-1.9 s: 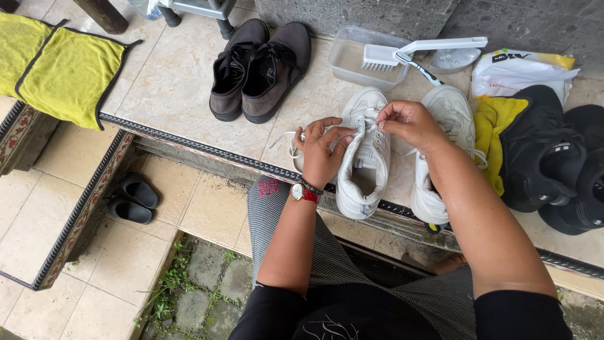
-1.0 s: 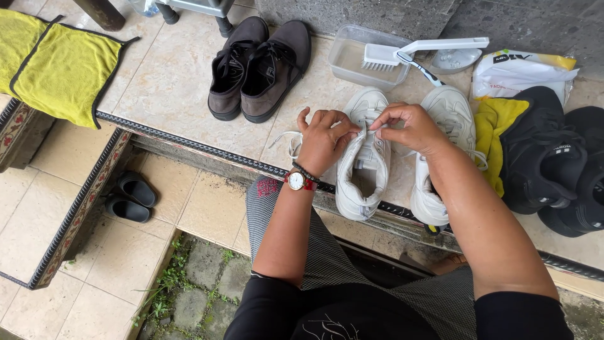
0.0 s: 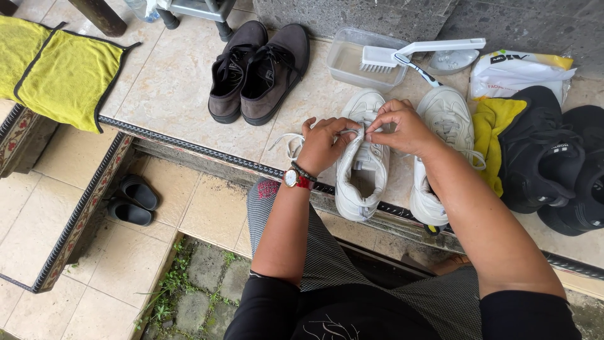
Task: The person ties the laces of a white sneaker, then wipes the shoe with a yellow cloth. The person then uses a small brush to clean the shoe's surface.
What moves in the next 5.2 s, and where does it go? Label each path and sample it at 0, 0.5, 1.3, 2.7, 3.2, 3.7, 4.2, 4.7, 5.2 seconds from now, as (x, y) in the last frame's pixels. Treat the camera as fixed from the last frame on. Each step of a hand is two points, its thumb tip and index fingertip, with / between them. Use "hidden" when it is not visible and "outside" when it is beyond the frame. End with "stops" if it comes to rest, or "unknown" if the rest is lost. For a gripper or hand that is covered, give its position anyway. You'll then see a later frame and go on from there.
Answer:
white shoelace: (362, 130) (364, 129) (362, 128) (357, 123) (366, 120) (365, 113) (352, 108) (358, 117) (367, 112)
left hand: (355, 134)/(356, 129) (356, 135)/(352, 134) (349, 134)/(347, 133) (340, 131)/(341, 115) (362, 117)/(365, 105) (361, 105)/(367, 102) (255, 110)/(244, 94) (381, 119)/(379, 122) (340, 100)/(358, 90)
right hand: (368, 142)/(369, 133) (370, 134)/(370, 132) (372, 137)/(372, 127) (378, 130)/(376, 122) (367, 132)/(368, 122) (371, 122)/(375, 119) (376, 116)/(378, 112) (371, 121)/(372, 110) (374, 116)/(377, 113)

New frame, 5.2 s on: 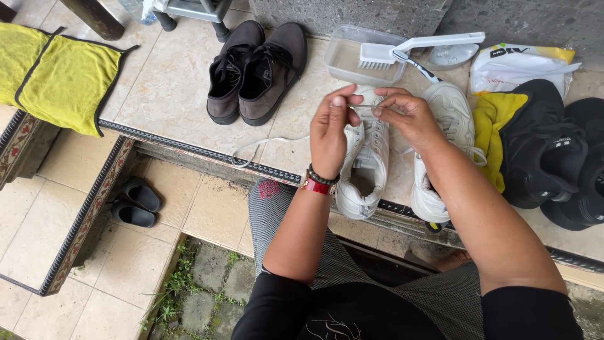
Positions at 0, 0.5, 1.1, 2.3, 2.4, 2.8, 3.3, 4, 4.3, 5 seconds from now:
white shoelace: (364, 110) (362, 122) (368, 126) (372, 122) (371, 123) (371, 120) (375, 122) (381, 124) stops
left hand: (336, 99)/(354, 88) (348, 115)/(352, 103) (359, 132)/(371, 117) (371, 139)/(371, 138) (372, 137)/(371, 137) (374, 135)/(374, 134) (373, 134)/(372, 134) (372, 138)/(371, 132) (359, 134)/(355, 124) (358, 152)/(350, 121)
right hand: (372, 114)/(375, 111) (364, 152)/(368, 122) (381, 139)/(376, 134) (389, 140)/(378, 124) (388, 140)/(377, 124) (387, 140)/(376, 124) (388, 136)/(383, 126) (397, 107)/(395, 109) (410, 94)/(408, 87) (398, 121)/(393, 110)

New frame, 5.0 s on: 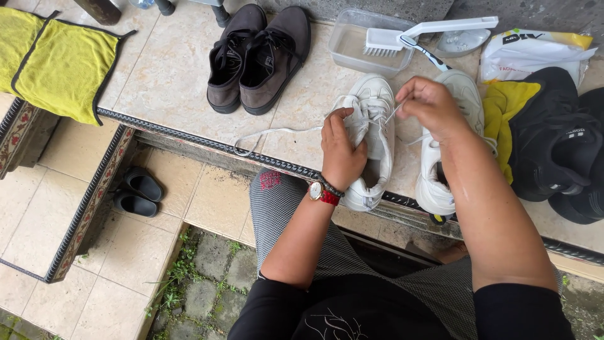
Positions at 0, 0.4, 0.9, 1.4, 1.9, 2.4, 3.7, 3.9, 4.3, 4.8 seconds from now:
left hand: (362, 142)/(353, 110) (362, 139)/(352, 109) (361, 138)/(353, 109) (361, 139)/(354, 110) (360, 140)/(354, 108) (360, 141)/(353, 109) (359, 140)/(355, 115) (360, 140)/(355, 117) (347, 130)/(353, 119) (342, 118)/(346, 112)
right hand: (403, 109)/(398, 98) (412, 102)/(407, 89) (385, 129)/(387, 125) (410, 85)/(414, 83) (386, 131)/(385, 122) (386, 133)/(385, 120) (388, 115)/(389, 115) (395, 110)/(396, 106) (390, 123)/(385, 115) (399, 114)/(394, 105)

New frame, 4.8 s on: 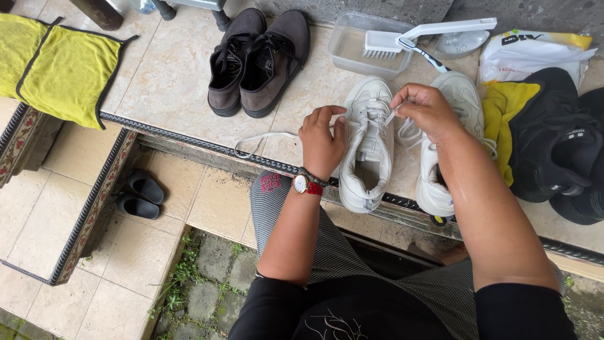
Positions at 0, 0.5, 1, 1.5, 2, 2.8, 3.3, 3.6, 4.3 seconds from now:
white shoelace: (382, 117) (388, 110) (390, 119) (389, 105) (383, 103) (382, 102) (381, 102) (381, 102) (379, 106)
left hand: (341, 119)/(345, 114) (386, 117)/(386, 94) (387, 135)/(390, 113) (389, 100)/(382, 85) (382, 87)/(375, 78) (389, 101)/(390, 101) (380, 94)/(376, 101) (389, 99)/(383, 102) (376, 91)/(375, 103)
right hand: (398, 115)/(393, 106) (396, 100)/(396, 91) (405, 92)/(406, 83) (407, 101)/(405, 100) (380, 118)/(387, 113) (385, 111)/(388, 115) (387, 102)/(380, 85) (388, 99)/(389, 101) (394, 95)/(395, 103)

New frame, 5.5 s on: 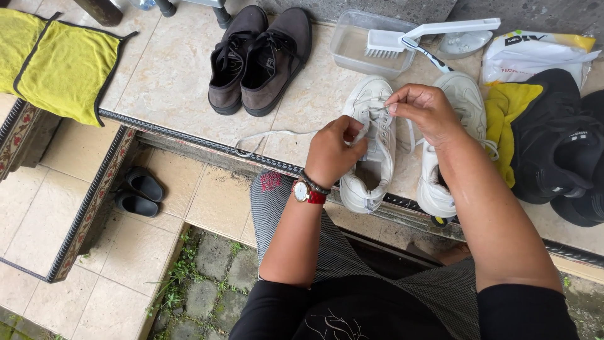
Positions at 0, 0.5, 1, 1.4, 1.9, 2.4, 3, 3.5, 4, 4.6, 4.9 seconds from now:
white shoelace: (373, 117) (366, 121) (364, 124) (363, 123) (362, 126) (369, 123) (366, 126) (371, 127) (372, 124) (367, 125) (366, 124)
left hand: (366, 142)/(358, 131) (346, 134)/(353, 125) (352, 134)/(355, 125) (348, 125)/(352, 126) (284, 106)/(291, 104) (358, 133)/(358, 130) (307, 119)/(301, 106) (346, 128)/(350, 128) (357, 134)/(355, 135) (343, 130)/(338, 134) (334, 124)/(331, 128)
right hand: (388, 111)/(389, 103) (375, 133)/(378, 126) (369, 135)/(371, 128) (370, 126)/(369, 121) (382, 114)/(381, 106) (389, 125)/(380, 117) (392, 129)/(380, 119) (402, 110)/(390, 106) (387, 120)/(385, 112) (381, 130)/(380, 120) (376, 131)/(379, 113)

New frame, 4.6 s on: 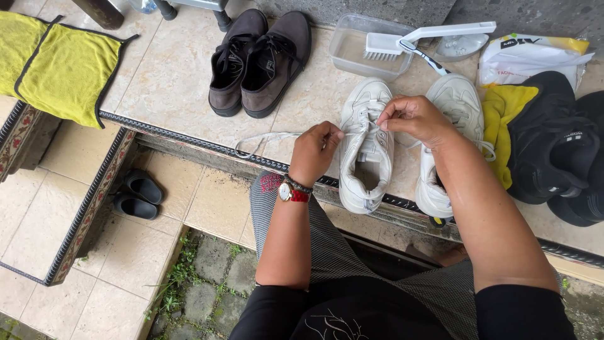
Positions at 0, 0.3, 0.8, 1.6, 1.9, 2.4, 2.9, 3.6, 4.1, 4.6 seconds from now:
white shoelace: (366, 127) (364, 126) (366, 124) (363, 123) (371, 113) (375, 109) (375, 109) (379, 109) (380, 103) (370, 97)
left hand: (342, 132)/(337, 135) (333, 126)/(330, 129) (357, 141)/(346, 125) (340, 124)/(338, 124) (371, 110)/(375, 103) (386, 105)/(394, 93) (354, 91)/(362, 85) (370, 97)/(367, 86) (362, 114)/(360, 114) (309, 90)/(320, 101)
right hand: (380, 132)/(378, 122) (375, 132)/(377, 115) (378, 142)/(373, 110) (377, 132)/(374, 118) (372, 129)/(369, 117) (375, 112)/(379, 115) (415, 80)/(413, 79) (402, 84)/(403, 68) (419, 76)/(420, 82) (408, 79)/(421, 73)

